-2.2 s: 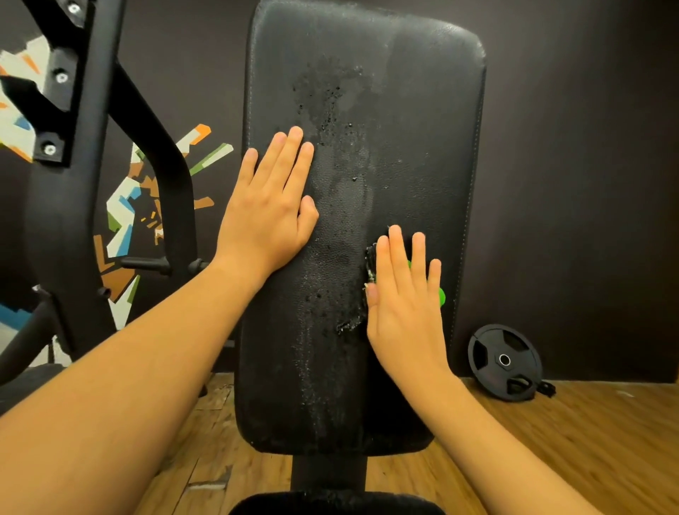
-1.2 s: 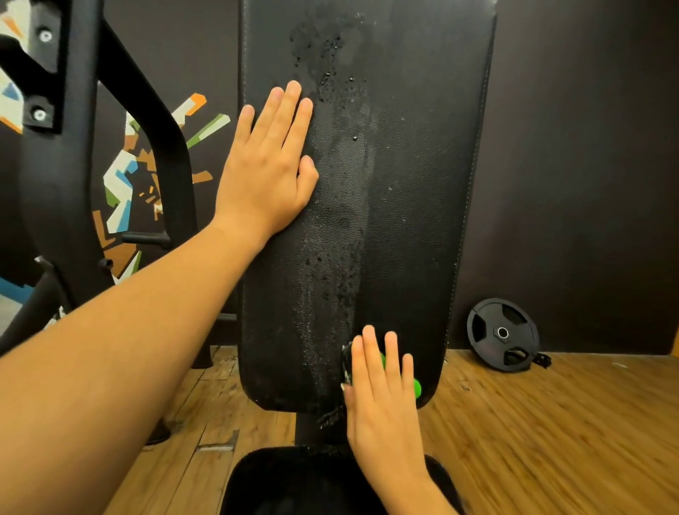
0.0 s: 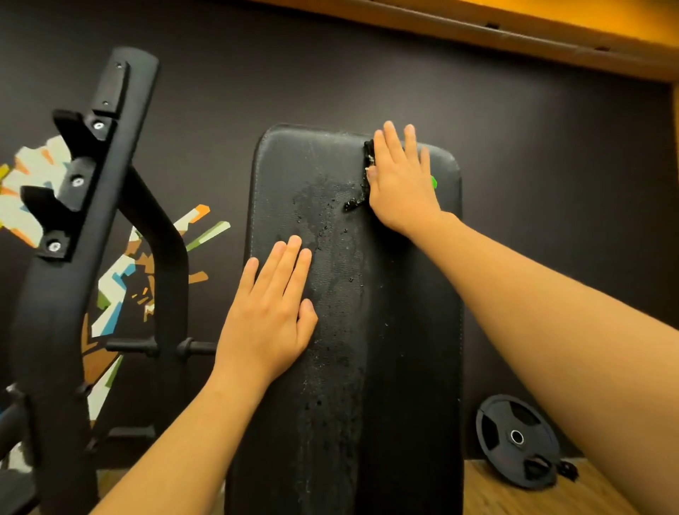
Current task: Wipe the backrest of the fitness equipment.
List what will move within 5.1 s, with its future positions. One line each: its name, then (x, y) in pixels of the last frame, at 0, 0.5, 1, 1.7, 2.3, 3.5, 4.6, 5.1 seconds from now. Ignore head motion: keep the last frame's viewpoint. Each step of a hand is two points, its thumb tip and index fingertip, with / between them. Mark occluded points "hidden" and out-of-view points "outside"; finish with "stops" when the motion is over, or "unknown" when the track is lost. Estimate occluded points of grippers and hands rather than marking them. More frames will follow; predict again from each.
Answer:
green and black scrubbing sponge: (400, 174) (400, 170) (398, 193) (403, 185) (403, 238) (400, 289) (397, 335) (388, 416)
right hand: (375, 168)/(383, 132) (374, 163)/(381, 130) (374, 190)/(377, 155) (376, 179)/(382, 145) (375, 236)/(380, 197) (369, 291)/(377, 248) (368, 333)/(378, 289) (357, 422)/(362, 368)

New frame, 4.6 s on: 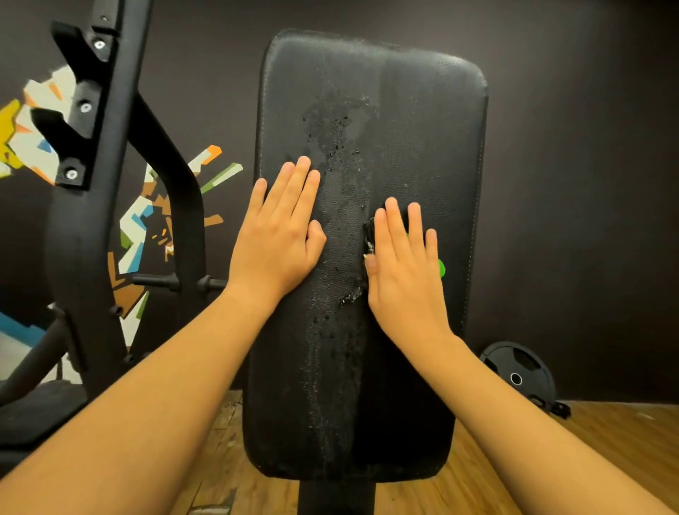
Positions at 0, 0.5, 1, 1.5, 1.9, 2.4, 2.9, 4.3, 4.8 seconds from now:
green and black scrubbing sponge: (404, 258) (392, 331) (388, 395) (396, 356) (387, 423) (393, 266) (399, 267) (391, 254) (387, 165)
left hand: (310, 218)/(308, 169) (311, 217)/(308, 169) (310, 217)/(306, 169) (309, 218)/(306, 171) (308, 218)/(307, 171) (309, 220)/(307, 174) (366, 283)/(376, 249) (426, 244)/(405, 199) (412, 150)/(398, 103)
right hand: (375, 255)/(388, 214) (362, 336)/(368, 289) (356, 404)/(362, 352) (367, 358)/(378, 310) (356, 440)/(355, 379) (360, 274)/(385, 226) (369, 278)/(391, 227) (399, 330)/(435, 285) (412, 334)/(431, 289)

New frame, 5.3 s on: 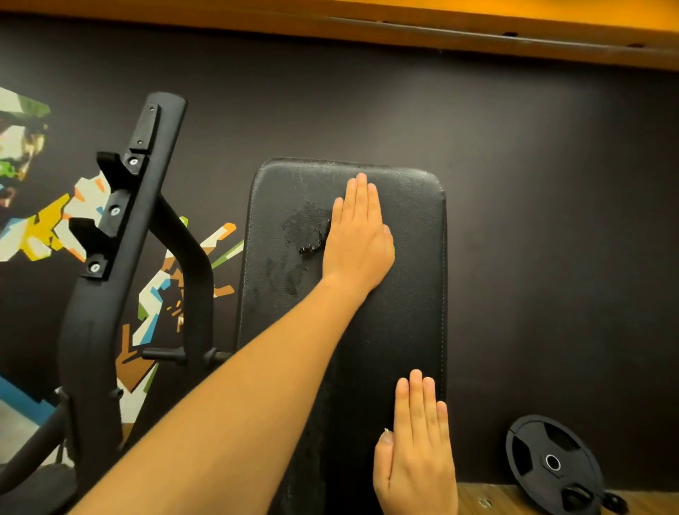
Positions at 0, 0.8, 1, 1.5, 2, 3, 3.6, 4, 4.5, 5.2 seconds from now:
green and black scrubbing sponge: (359, 234) (349, 234) (349, 219) (347, 230) (346, 261) (340, 302) (336, 359) (334, 376) (334, 419) (338, 490)
left hand: (377, 226)/(362, 187) (370, 220)/(358, 186) (368, 207)/(358, 171) (366, 220)/(356, 184) (368, 249)/(354, 211) (361, 288)/(343, 248) (357, 341)/(341, 298) (357, 358)/(343, 313) (356, 398)/(340, 350) (360, 470)/(342, 418)
right hand: (392, 432)/(406, 384) (389, 429)/(406, 383) (389, 428)/(407, 382) (389, 430)/(409, 382) (391, 430)/(409, 382) (400, 262)/(401, 225) stops

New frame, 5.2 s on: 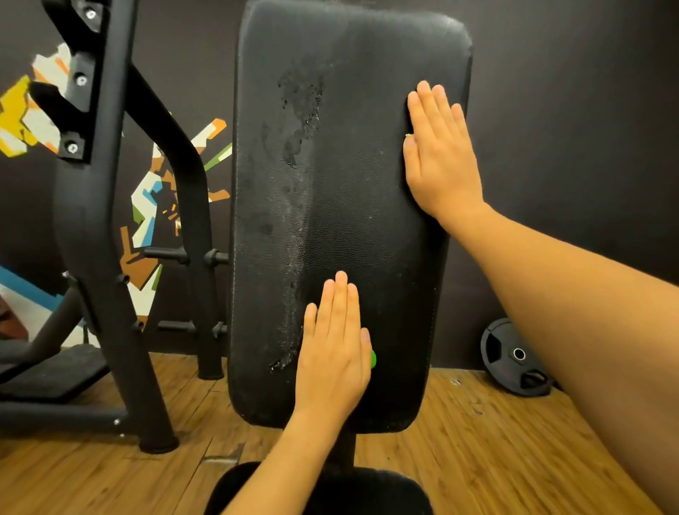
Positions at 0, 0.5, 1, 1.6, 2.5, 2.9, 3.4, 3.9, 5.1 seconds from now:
green and black scrubbing sponge: (336, 345) (323, 394) (327, 328) (333, 51) (318, 88) (317, 120) (321, 56) (321, 66) (313, 134)
left hand: (357, 331)/(341, 288) (348, 378)/(337, 334) (351, 310)/(340, 267) (352, 31)/outside (337, 69)/(325, 21) (337, 96)/(321, 55) (342, 35)/outside (350, 51)/(334, 5) (337, 118)/(325, 74)
right hand: (413, 134)/(419, 93) (412, 134)/(420, 92) (412, 135)/(419, 93) (412, 135)/(419, 93) (393, 202)/(401, 160) (391, 208)/(400, 166) stops

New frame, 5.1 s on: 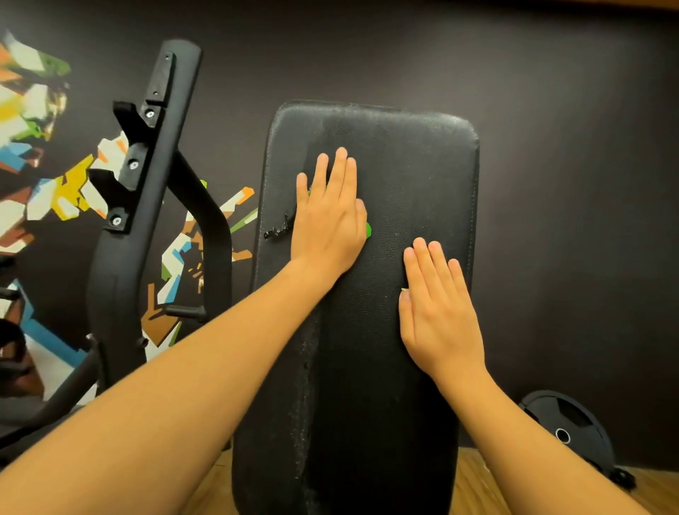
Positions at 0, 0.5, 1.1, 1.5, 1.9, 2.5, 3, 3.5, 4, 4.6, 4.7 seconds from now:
green and black scrubbing sponge: (331, 217) (324, 307) (327, 347) (331, 324) (328, 337) (326, 374) (319, 414) (312, 452) (316, 409) (328, 165) (327, 163)
left hand: (353, 203)/(343, 166) (347, 289)/(335, 246) (351, 331)/(339, 284) (353, 310)/(340, 266) (352, 318)/(342, 272) (348, 356)/(336, 308) (346, 394)/(337, 345) (341, 435)/(336, 383) (344, 393)/(340, 343) (346, 149)/(338, 113) (346, 146)/(337, 110)

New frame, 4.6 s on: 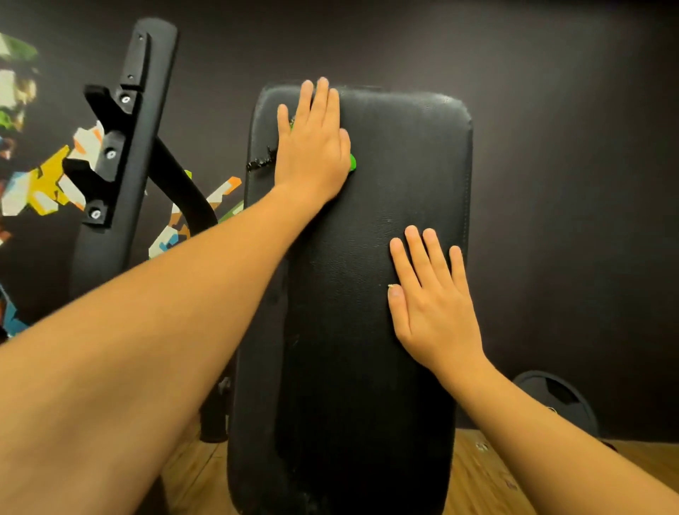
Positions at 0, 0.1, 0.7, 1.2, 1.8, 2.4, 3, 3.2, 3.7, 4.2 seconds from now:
green and black scrubbing sponge: (316, 150) (316, 148) (313, 131) (307, 164) (304, 189) (303, 204) (299, 246) (301, 235) (296, 286) (287, 383)
left hand: (336, 133)/(325, 94) (335, 129)/(325, 90) (332, 113)/(322, 74) (327, 144)/(314, 103) (329, 168)/(314, 126) (328, 183)/(314, 141) (326, 226)/(315, 182) (326, 216)/(311, 173) (324, 266)/(315, 222) (315, 365)/(307, 317)

